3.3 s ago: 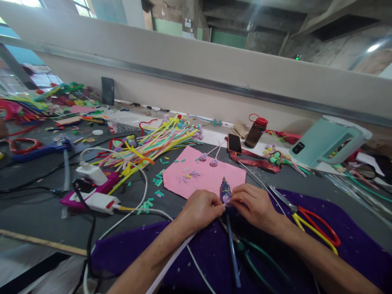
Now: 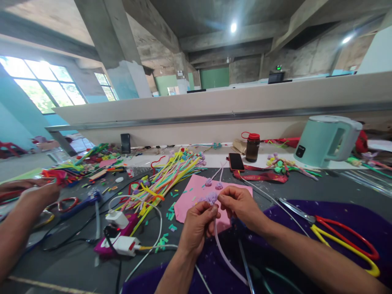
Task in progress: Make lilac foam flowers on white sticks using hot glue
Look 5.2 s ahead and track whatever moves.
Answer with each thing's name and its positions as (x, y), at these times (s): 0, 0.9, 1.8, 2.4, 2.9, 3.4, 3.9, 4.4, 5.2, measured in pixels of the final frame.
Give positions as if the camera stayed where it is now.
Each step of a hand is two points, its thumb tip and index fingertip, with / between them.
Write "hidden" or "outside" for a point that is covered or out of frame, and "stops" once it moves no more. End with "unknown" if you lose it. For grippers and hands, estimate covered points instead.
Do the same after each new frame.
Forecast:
left hand: (217, 206)/(218, 213) (218, 208)/(219, 216) (220, 208)/(219, 217) (214, 206)/(215, 212) (209, 205)/(213, 209) (210, 204)/(214, 210) (215, 209)/(217, 213) stops
right hand: (219, 196)/(221, 204) (220, 196)/(223, 204) (224, 200)/(225, 206) (227, 189)/(226, 203) (216, 203)/(217, 217) (217, 204)/(220, 212) (217, 204)/(215, 206) (216, 205)/(215, 209) (217, 205)/(217, 210)

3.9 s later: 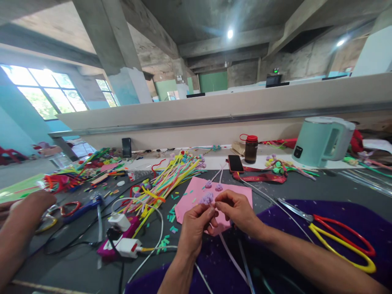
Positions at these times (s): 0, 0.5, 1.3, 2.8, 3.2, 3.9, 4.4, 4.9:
lilac flower on a long pale stem: (208, 199) (210, 201) (212, 201) (206, 197) (201, 196) (196, 196) (169, 192) (173, 194)
left hand: (215, 209)/(217, 213) (215, 209)/(216, 216) (217, 210)/(218, 219) (210, 207)/(211, 206) (207, 205)/(208, 206) (200, 203)/(201, 203) (174, 199)/(175, 201) (176, 202)/(179, 203)
right hand: (216, 204)/(215, 206) (215, 205)/(214, 209) (217, 205)/(217, 210) (211, 214)/(216, 221) (210, 219)/(212, 226) (210, 230)/(212, 239) (229, 282)/(232, 288) (211, 201)/(210, 204)

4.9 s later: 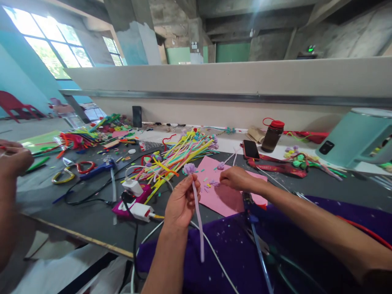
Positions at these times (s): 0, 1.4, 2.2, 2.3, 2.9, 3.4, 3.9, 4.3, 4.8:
lilac flower on a long pale stem: (189, 169) (190, 169) (203, 174) (208, 175) (222, 180) (220, 181) (220, 182) (223, 184) (226, 185)
small lilac petal piece: hidden hidden (220, 182) (225, 183) (230, 191) (229, 192) (229, 193) (231, 194) (232, 192)
left hand: (192, 177)/(195, 179) (195, 178)/(197, 178) (207, 181)/(209, 183) (212, 183)/(213, 185) (227, 188)/(227, 193) (225, 187)/(225, 198) (227, 188)/(227, 198) (231, 191)/(229, 201) (232, 194)/(230, 202)
right hand: (224, 182)/(222, 185) (209, 185)/(207, 186) (224, 184)/(222, 184) (227, 185)/(227, 187) (230, 191)/(234, 196) (256, 173)/(262, 180) (231, 194)/(231, 190) (233, 194)/(233, 196) (235, 194)/(235, 198)

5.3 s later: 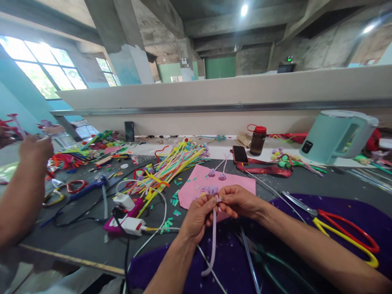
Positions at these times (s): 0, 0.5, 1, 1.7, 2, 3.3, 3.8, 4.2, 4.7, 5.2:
lilac flower on a long pale stem: (213, 191) (208, 188) (207, 188) (211, 183) (211, 187) (214, 187) (208, 184) (210, 186) (217, 191) (217, 191)
small lilac petal piece: (219, 198) (217, 192) (224, 187) (230, 180) (230, 181) (220, 193) (232, 196) (246, 203) (224, 200) hidden
left hand: (218, 199)/(217, 206) (213, 196)/(213, 205) (209, 196)/(212, 197) (212, 191)/(215, 192) (217, 196)/(218, 198) (217, 194)/(217, 203) (215, 192)/(213, 197) (217, 193)/(216, 200) (221, 199)/(220, 207) (222, 198)/(219, 205)
right hand: (222, 199)/(223, 204) (221, 192)/(217, 195) (223, 188)/(226, 191) (230, 182)/(233, 184) (230, 181)/(232, 185) (221, 196)/(222, 199) (234, 198)/(236, 201) (249, 210)/(245, 203) (226, 203)/(227, 205) (254, 216)/(246, 203)

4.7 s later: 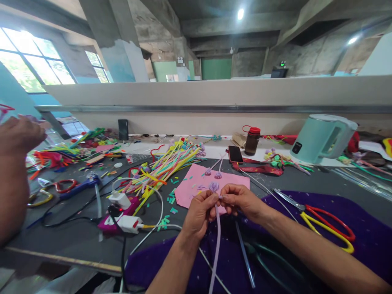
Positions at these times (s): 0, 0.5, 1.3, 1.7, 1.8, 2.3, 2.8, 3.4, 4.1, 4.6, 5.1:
lilac flower on a long pale stem: (214, 188) (214, 189) (207, 188) (205, 184) (203, 183) (206, 185) (210, 187) (210, 189) (210, 193) (213, 196) (214, 196)
blue hot glue gun: (235, 214) (235, 214) (248, 197) (248, 203) (247, 205) (249, 207) (248, 209) (248, 211) (240, 211) (235, 212) (236, 212)
left hand: (218, 195)/(217, 204) (218, 195)/(216, 202) (211, 194)/(210, 200) (209, 191)/(208, 197) (207, 191)/(206, 197) (209, 193)/(208, 200) (214, 194)/(211, 201) (213, 195)/(211, 200) (206, 199)/(208, 201) (207, 200)/(209, 203) (209, 201)/(210, 203)
right hand: (222, 199)/(224, 201) (248, 212)/(241, 200) (253, 208)/(242, 209) (253, 217)/(239, 216) (253, 219)/(239, 217) (253, 221)/(240, 220) (253, 223)/(240, 222) (253, 225)/(239, 222) (246, 223)/(240, 229) (243, 223)/(248, 238) (243, 222)/(248, 236)

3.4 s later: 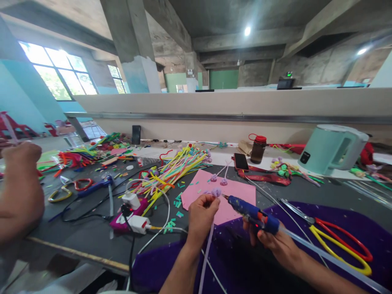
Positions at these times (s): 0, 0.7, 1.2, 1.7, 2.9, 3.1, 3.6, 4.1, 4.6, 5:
lilac flower on a long pale stem: (216, 194) (216, 197) (219, 200) stops
blue hot glue gun: (254, 216) (246, 215) (242, 216) stops
left hand: (219, 200)/(218, 204) (212, 203)/(214, 205) (213, 204)/(215, 207) (215, 206)/(216, 208) stops
right hand: (258, 231)/(245, 228) (251, 229)/(246, 235) (249, 229)/(253, 246) (248, 228)/(254, 244) (246, 227)/(250, 239) (247, 227)/(252, 241) (248, 225)/(251, 239) (247, 227)/(251, 241) (247, 227)/(251, 240) (246, 228)/(254, 242)

